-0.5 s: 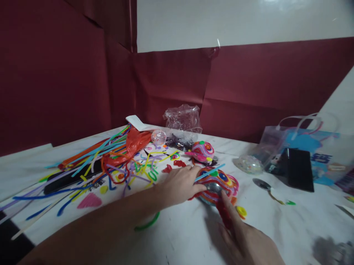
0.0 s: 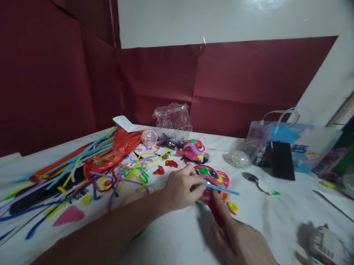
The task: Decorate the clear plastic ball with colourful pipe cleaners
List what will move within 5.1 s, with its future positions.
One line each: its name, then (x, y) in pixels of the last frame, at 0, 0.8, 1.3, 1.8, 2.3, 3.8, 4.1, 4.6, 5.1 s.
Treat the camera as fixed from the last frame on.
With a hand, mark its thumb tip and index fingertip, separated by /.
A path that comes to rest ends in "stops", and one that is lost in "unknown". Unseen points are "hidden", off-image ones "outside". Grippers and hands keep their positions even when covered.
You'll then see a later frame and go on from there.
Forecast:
left hand: (203, 185)/(205, 184) (203, 178)/(197, 182) (205, 177)/(199, 182) (204, 177)/(199, 182) (205, 177)/(202, 181) (205, 179)/(204, 183) (206, 181)/(204, 184) (206, 179)/(205, 182) (206, 178)/(206, 180)
right hand: (219, 221)/(213, 191) (219, 217)/(214, 188) (229, 196)/(225, 196) (219, 189)/(221, 196) (217, 189)/(222, 199) (223, 183)/(225, 189) (221, 186)/(222, 184) stops

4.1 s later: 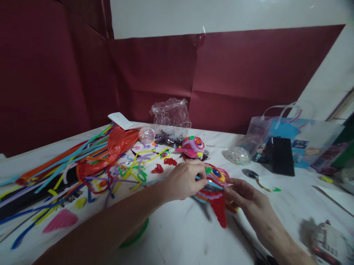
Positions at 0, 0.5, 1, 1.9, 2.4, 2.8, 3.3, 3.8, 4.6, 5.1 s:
light blue pipe cleaner: (208, 182) (208, 181) (208, 180) (206, 181) (207, 180) (207, 180) (208, 181) (210, 183) (208, 181) (206, 166)
left hand: (207, 180)/(205, 183) (207, 178)/(206, 182) (207, 178)/(207, 180) (207, 180)/(208, 181) (207, 179)/(209, 180) (205, 176)/(209, 178) (210, 181)/(209, 181) (209, 180)/(209, 184) (209, 179)/(209, 181) (203, 165)/(200, 168)
right hand: (223, 186)/(224, 183) (222, 186)/(224, 184) (221, 186)/(223, 185) (221, 187)/(219, 175) (221, 187)/(221, 177) (220, 187)/(218, 176) (220, 187)/(218, 176) (223, 184)/(220, 179) (220, 185)/(218, 177) (219, 186)/(217, 175)

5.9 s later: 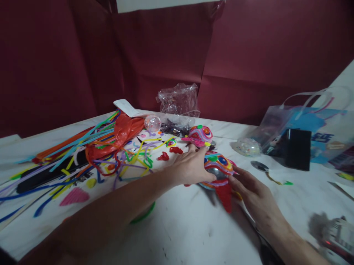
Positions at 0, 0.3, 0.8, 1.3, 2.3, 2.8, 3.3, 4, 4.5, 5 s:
light blue pipe cleaner: (206, 156) (207, 155) (210, 157) (213, 156) (211, 156) (212, 166) (217, 171) (219, 174) (221, 174) (220, 169)
left hand: (218, 181)/(208, 149) (219, 181)/(209, 149) (220, 179)/(215, 152) (223, 186)/(215, 155) (224, 187)/(215, 152) (223, 171)/(215, 172) (221, 171)/(212, 172) (211, 173)/(208, 176) (214, 173)/(211, 176) (219, 170)/(215, 170)
right hand: (229, 175)/(227, 165) (227, 175)/(224, 167) (224, 177)/(224, 171) (226, 177)/(225, 171) (231, 175)/(225, 175) (230, 175)/(224, 173) (229, 174)/(224, 167) (230, 175)/(221, 163) (226, 173)/(225, 165) (227, 173)/(229, 169)

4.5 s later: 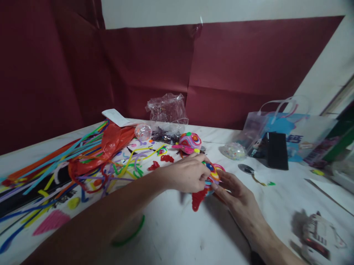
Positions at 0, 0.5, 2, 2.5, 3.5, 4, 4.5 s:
light blue pipe cleaner: (208, 183) (208, 178) (206, 172) stops
left hand: (202, 182)/(199, 186) (207, 179)/(203, 180) (203, 167)/(202, 171) (200, 167)/(201, 170) (200, 166)/(201, 170) (201, 166)/(207, 162) (214, 184)/(212, 162)

